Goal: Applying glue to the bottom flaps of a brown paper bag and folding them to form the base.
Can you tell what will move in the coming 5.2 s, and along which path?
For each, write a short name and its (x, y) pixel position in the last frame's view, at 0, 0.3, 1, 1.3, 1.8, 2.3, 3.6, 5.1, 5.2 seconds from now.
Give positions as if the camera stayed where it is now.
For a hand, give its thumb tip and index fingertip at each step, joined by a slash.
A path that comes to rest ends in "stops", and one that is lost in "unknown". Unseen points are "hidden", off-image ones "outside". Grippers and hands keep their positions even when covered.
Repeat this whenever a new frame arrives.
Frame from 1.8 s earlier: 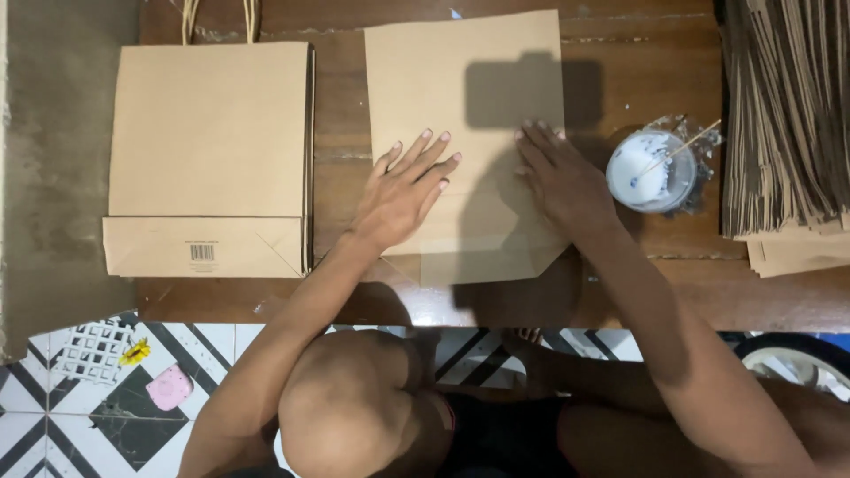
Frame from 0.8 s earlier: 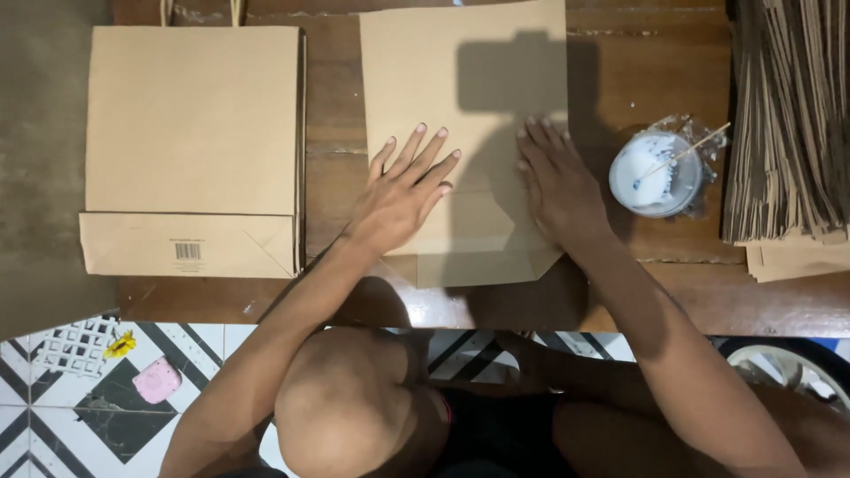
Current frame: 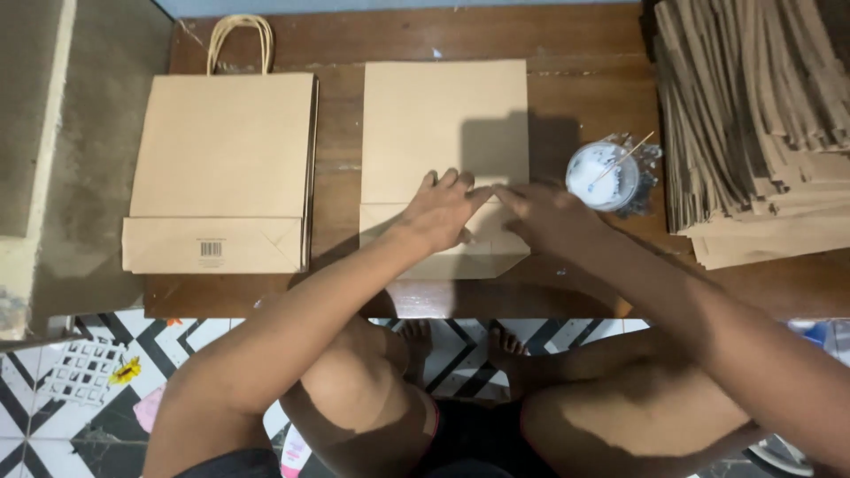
brown paper bag without handles: (445, 166) (448, 172) (447, 167) (446, 169) (446, 153) (454, 134) (457, 137) (457, 151) (457, 149)
thin wooden glue stick: (624, 157) (624, 157) (624, 157) (624, 157) (624, 157) (641, 161) (648, 168) (526, 242) (527, 244)
left hand: (465, 237)/(488, 192) (469, 241)/(483, 202) (459, 251)/(480, 213) (397, 234)/(424, 203) (405, 224)/(421, 206) (431, 226)/(428, 169) (448, 250)/(462, 213) (456, 273)/(473, 226) (453, 279)/(474, 227)
right hand: (512, 226)/(499, 188) (514, 234)/(507, 199) (491, 230)/(489, 188) (493, 234)/(489, 190) (516, 196)/(496, 174) (638, 176)/(646, 146) (674, 169)/(675, 160) (531, 254)/(532, 247) (531, 258)/(531, 250)

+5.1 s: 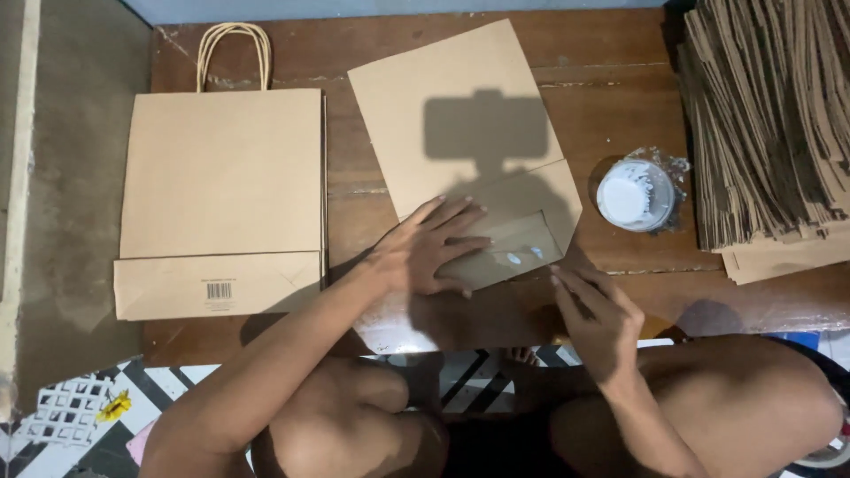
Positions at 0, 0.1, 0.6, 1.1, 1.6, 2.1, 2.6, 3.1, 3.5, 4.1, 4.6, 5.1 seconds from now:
thin wooden glue stick: (552, 268) (553, 269) (550, 281) (532, 285) (500, 301) (482, 305) (484, 305) (485, 308) (477, 306) (552, 287) (564, 278) (528, 286)
left hand: (469, 297)/(485, 243) (468, 305)/(486, 243) (465, 307)/(483, 245) (459, 311)/(490, 243) (457, 317)/(486, 229) (450, 301)/(473, 248) (451, 298)/(433, 266) (457, 307)/(480, 233) (460, 306)/(457, 255) stops
right hand: (555, 278)/(557, 272) (555, 281)/(555, 273) (549, 292)/(553, 301) (537, 306)/(544, 315) (505, 318)/(509, 325) (488, 322)/(494, 326) (492, 322)/(496, 324) (493, 321)/(498, 324) (486, 319)/(492, 328) (553, 292)/(567, 311) (561, 284)/(575, 303) (530, 306)/(539, 314)

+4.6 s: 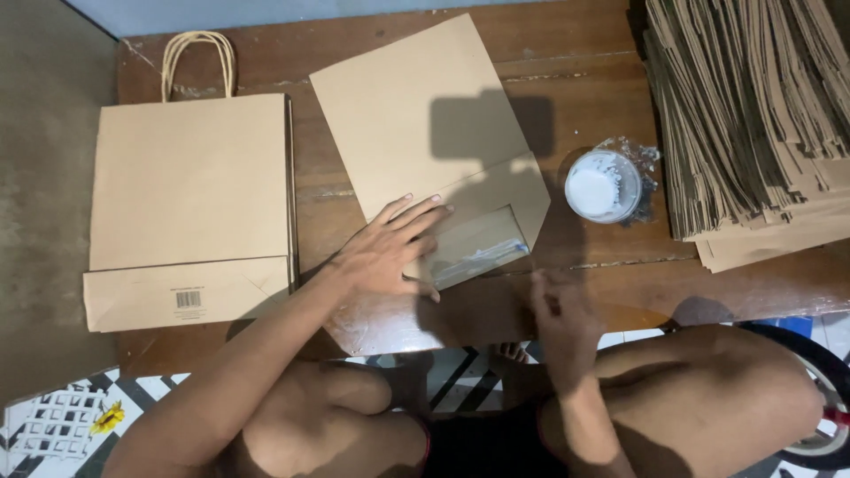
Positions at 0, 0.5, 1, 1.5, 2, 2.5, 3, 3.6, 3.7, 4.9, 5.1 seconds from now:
thin wooden glue stick: (534, 270) (499, 279) (522, 273) (477, 291) (449, 303) (476, 283) (528, 257) (508, 271) (499, 275) (538, 263) (524, 269)
right hand: (532, 275)/(546, 294) (503, 298)/(512, 307) (528, 280)/(535, 297) (474, 298)/(484, 315) (448, 309)/(458, 319) (474, 288)/(487, 304) (529, 263)/(541, 282) (514, 271)/(526, 297) (507, 281)/(520, 306) (540, 268)/(553, 290) (521, 276)/(537, 294)

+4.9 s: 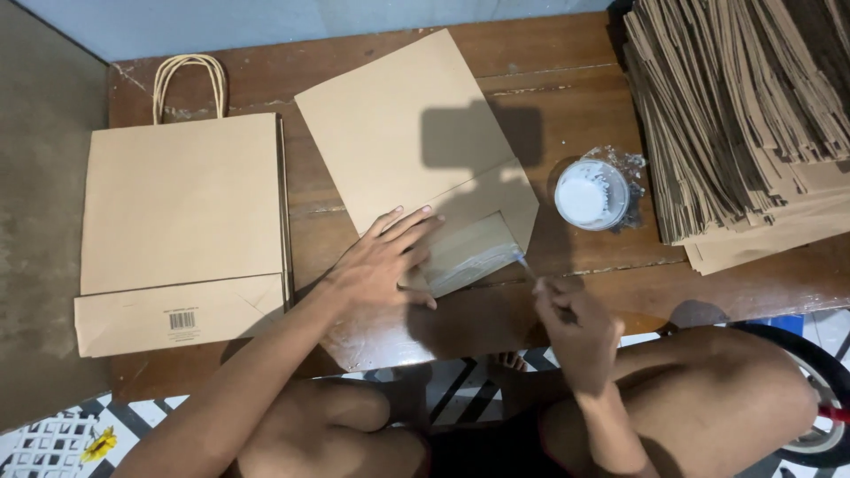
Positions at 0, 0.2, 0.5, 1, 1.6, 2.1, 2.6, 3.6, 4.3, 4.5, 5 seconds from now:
thin wooden glue stick: (534, 276) (520, 283) (522, 280) (543, 270) (614, 199) (632, 207) (526, 282) (500, 292) (495, 296) (497, 294) (535, 271)
right hand: (536, 281)/(550, 303) (517, 290)/(534, 307) (519, 288)/(535, 309) (560, 283)/(577, 298) (615, 204)/(627, 205) (638, 210)/(654, 219) (529, 281)/(548, 304) (498, 293)/(515, 317) (498, 300)/(511, 315) (501, 303)/(515, 311) (538, 275)/(553, 301)

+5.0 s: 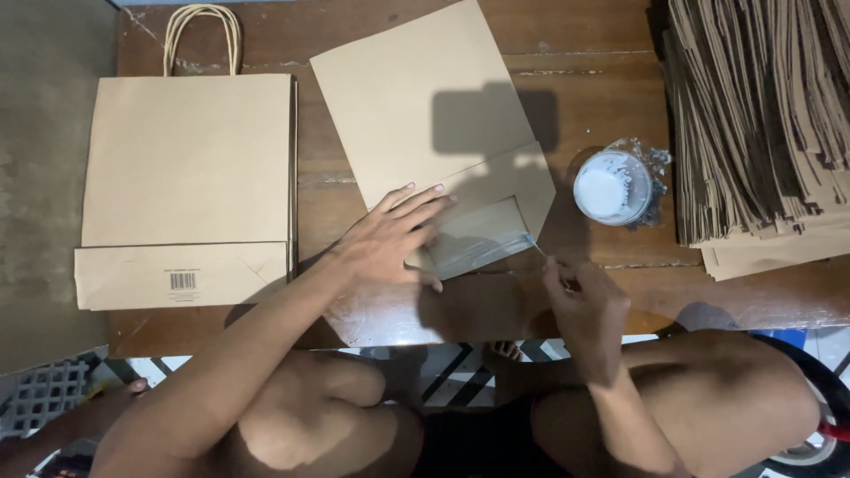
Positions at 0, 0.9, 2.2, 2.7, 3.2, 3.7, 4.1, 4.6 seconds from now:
thin wooden glue stick: (546, 258) (469, 276) (515, 260) (493, 263) (487, 270) (494, 269) (487, 269) (482, 282)
right hand: (548, 262)/(562, 290) (471, 283)/(478, 283) (518, 263)/(532, 287) (499, 269)/(514, 276) (493, 276)/(510, 295) (497, 269)/(514, 288) (488, 270)/(508, 294) (478, 280)/(499, 299)

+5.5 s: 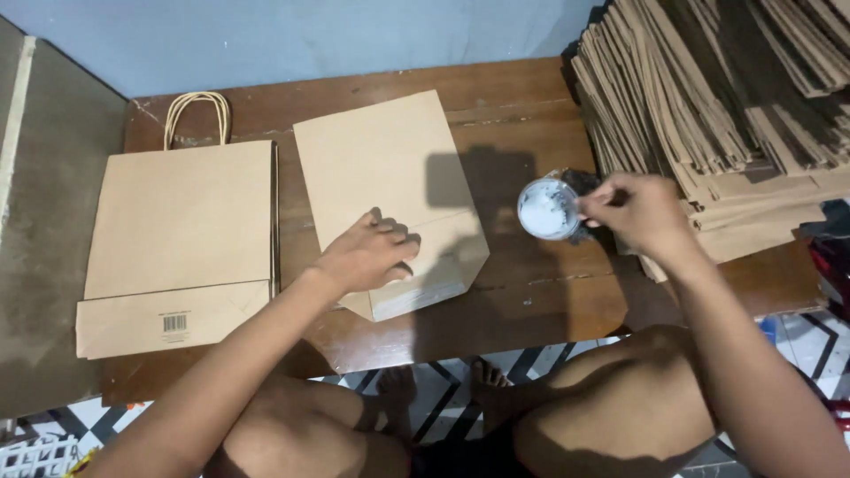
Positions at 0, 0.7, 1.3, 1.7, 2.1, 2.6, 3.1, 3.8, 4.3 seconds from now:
thin wooden glue stick: (575, 203) (565, 195) (569, 198) (560, 208) (491, 261) (486, 271) (488, 264) (483, 261) (484, 268)
left hand: (406, 276)/(407, 250) (431, 270)/(454, 254) (435, 277)/(459, 265) (434, 279)/(449, 263) (437, 279)/(447, 262) (438, 279)/(448, 259) (439, 281)/(449, 261) (438, 282)/(448, 252) (436, 280)/(451, 249)
right hand: (584, 211)/(590, 207) (572, 202)/(573, 190) (577, 199)/(581, 192) (577, 209)/(574, 208) (498, 265)/(500, 259) (494, 275)/(498, 268) (497, 265)/(502, 262) (493, 263)/(499, 261) (488, 273)/(500, 265)

